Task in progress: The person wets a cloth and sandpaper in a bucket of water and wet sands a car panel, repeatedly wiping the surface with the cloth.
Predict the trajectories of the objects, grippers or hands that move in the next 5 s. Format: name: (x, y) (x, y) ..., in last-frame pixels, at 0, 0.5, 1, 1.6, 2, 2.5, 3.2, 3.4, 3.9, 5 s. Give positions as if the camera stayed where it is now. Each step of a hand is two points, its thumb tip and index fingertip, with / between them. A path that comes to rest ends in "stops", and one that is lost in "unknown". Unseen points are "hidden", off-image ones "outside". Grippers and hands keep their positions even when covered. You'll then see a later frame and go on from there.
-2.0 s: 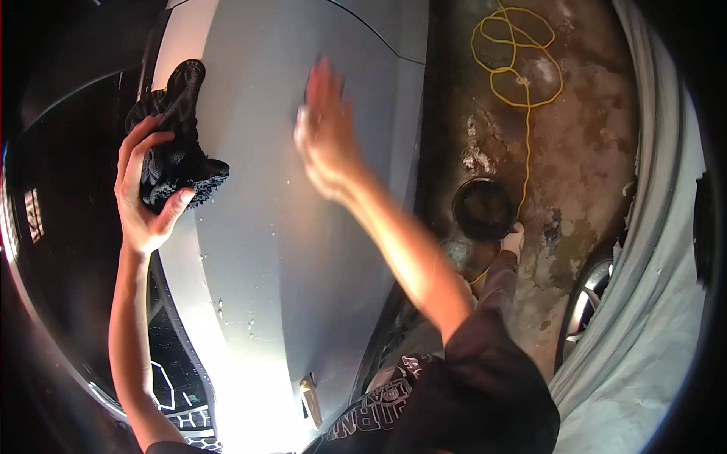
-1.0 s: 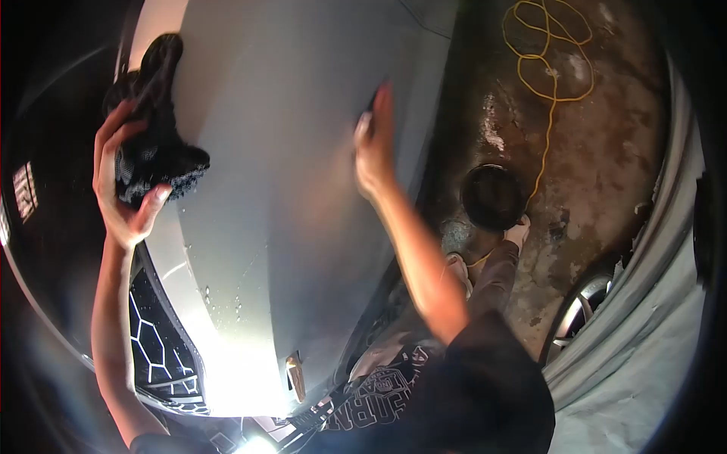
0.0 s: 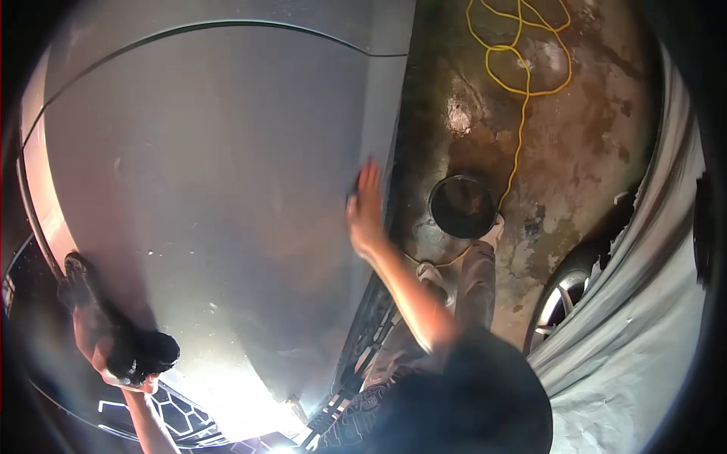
black cloth: (118, 333) (118, 332) (126, 337) (159, 387) (158, 369) (128, 336) (131, 362) (127, 364) (120, 344) (124, 340)
gray-blue sandpaper: (356, 195) (353, 225) (303, 287) (285, 367) (276, 372) (314, 368) (301, 312) (298, 253) (264, 259) (333, 315)
left hand: (151, 371)/(96, 331) (143, 366)/(89, 323) (139, 354)/(91, 329) (181, 417)/(110, 360) (172, 402)/(94, 344) (132, 346)/(86, 330) (155, 373)/(105, 347) (162, 380)/(106, 350) (161, 374)/(100, 330) (154, 372)/(93, 327)
right hand: (350, 185)/(370, 157) (346, 229)/(363, 197) (296, 310)/(306, 268) (285, 396)/(272, 376) (268, 387)/(261, 368) (303, 368)/(314, 343) (291, 327)/(300, 294) (285, 281)/(298, 235) (252, 289)/(266, 236) (325, 315)/(340, 285)

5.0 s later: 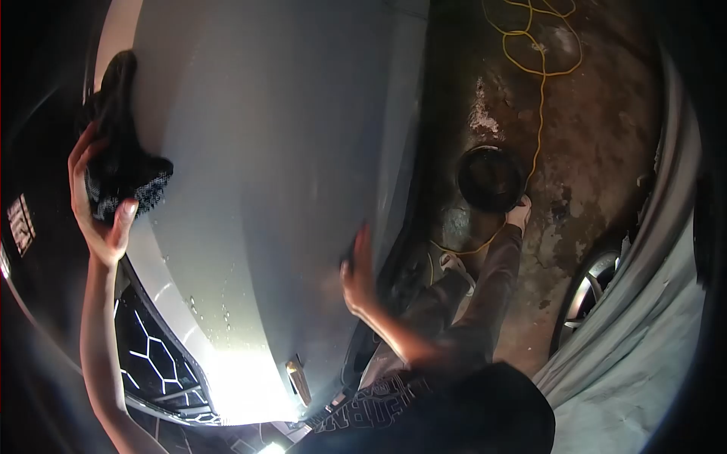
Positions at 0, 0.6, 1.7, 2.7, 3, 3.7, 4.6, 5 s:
black cloth: (123, 153) (123, 164) (119, 167) (116, 153) (118, 173) (310, 282) (492, 182) (488, 171)
gray-blue sandpaper: (352, 252) (368, 131) (380, 25) (286, 255) (264, 107) (393, 293) (530, 216) (524, 192)
left hand: (134, 201)/(100, 136) (135, 219)/(105, 156) (134, 213)/(102, 158) (139, 193)/(103, 143) (135, 187)/(95, 146) (301, 279)/(307, 272) (493, 194)/(483, 173) (498, 181)/(485, 163)
right hand: (344, 249)/(363, 219) (371, 119)/(377, 105) (381, 11)/(394, 17) (266, 290)/(269, 246) (248, 183)/(261, 125) (396, 303)/(399, 282) (526, 219)/(528, 217) (523, 197)/(527, 187)

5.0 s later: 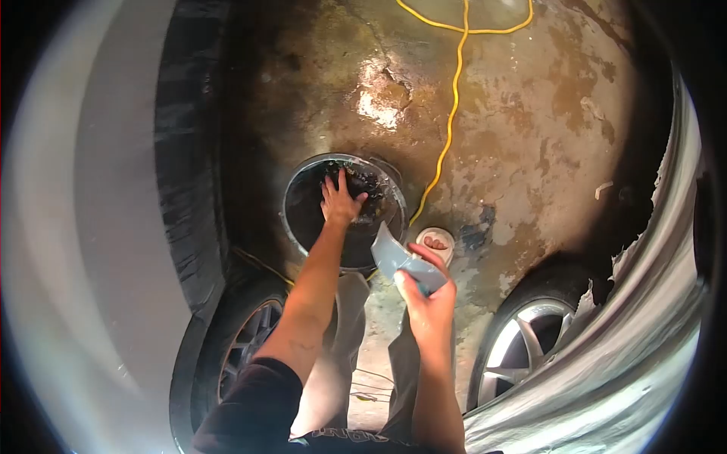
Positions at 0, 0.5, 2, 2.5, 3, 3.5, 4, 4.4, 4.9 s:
gray-blue sandpaper: (403, 261) (394, 261) (75, 374) (87, 411) hidden outside outside outside outside
right hand: (399, 273)/(411, 247) (392, 271)/(407, 263) (47, 369)/(54, 322) (70, 416)/(69, 378) unknown

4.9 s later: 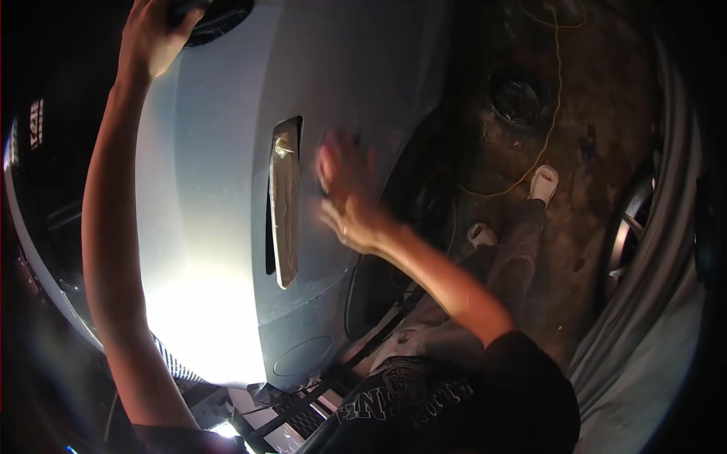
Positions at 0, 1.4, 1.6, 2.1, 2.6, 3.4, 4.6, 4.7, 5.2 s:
black cloth: (214, 16) outside outside outside (210, 3) (215, 9) outside outside outside
gray-blue sandpaper: (336, 159) (382, 75) (334, 248) (316, 260) (319, 236) (319, 259) (377, 3) (350, 108) (343, 218)
right hand: (318, 213)/(316, 169) (353, 103)/(382, 68) (311, 251)/(329, 206) (295, 286)/(301, 236) (304, 265)/(299, 217) (301, 286)/(303, 237) (345, 39)/(374, 10) (324, 131)/(358, 85) (326, 216)/(356, 172)

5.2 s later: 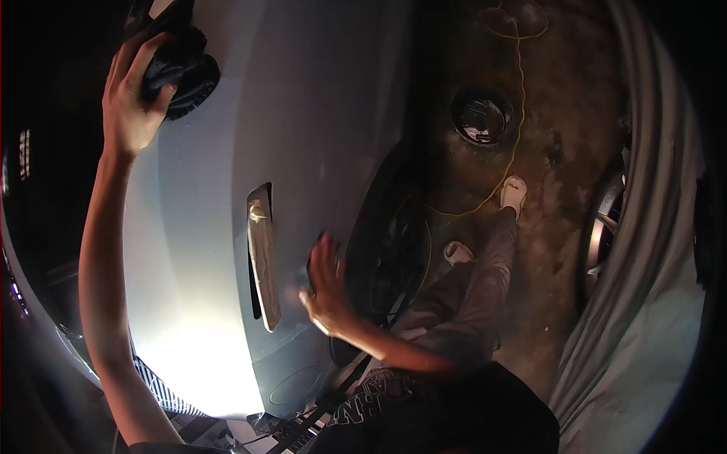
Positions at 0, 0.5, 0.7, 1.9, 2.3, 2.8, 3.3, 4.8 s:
black cloth: (182, 68) (183, 63) (182, 70) (184, 68) (187, 65) (187, 63) (184, 73) (178, 91)
gray-blue sandpaper: (316, 263) (311, 257) (313, 65) (318, 267) (318, 266) (309, 228) (305, 224) (339, 137)
right hand: (301, 263)/(324, 221) (287, 273)/(294, 226) (288, 102)/(310, 60) (306, 275)/(324, 235) (304, 269)/(322, 227) (291, 257)/(299, 206) (291, 262)/(293, 214) (318, 168)/(338, 130)

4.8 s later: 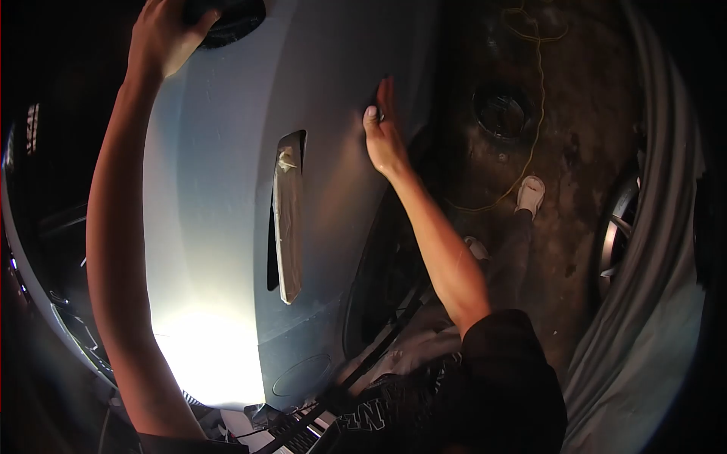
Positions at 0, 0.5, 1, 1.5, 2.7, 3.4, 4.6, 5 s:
black cloth: (227, 19) (224, 19) (227, 14) (233, 8) outside (311, 49) outside outside
gray-blue sandpaper: (379, 100) (337, 151) (361, 196) (340, 257) (309, 81) (379, 103) (400, 71) (357, 138)
left hand: (210, 11)/outside (212, 13)/outside (223, 1)/outside (210, 5)/outside (215, 18)/outside (305, 84)/(302, 65) outside outside
right hand: (356, 129)/(379, 94) (315, 188)/(335, 135) (345, 202)/(371, 167) (319, 256)/(345, 212) (277, 111)/(300, 50) (357, 119)/(382, 95) (394, 64)/(406, 58) (347, 130)/(371, 99)

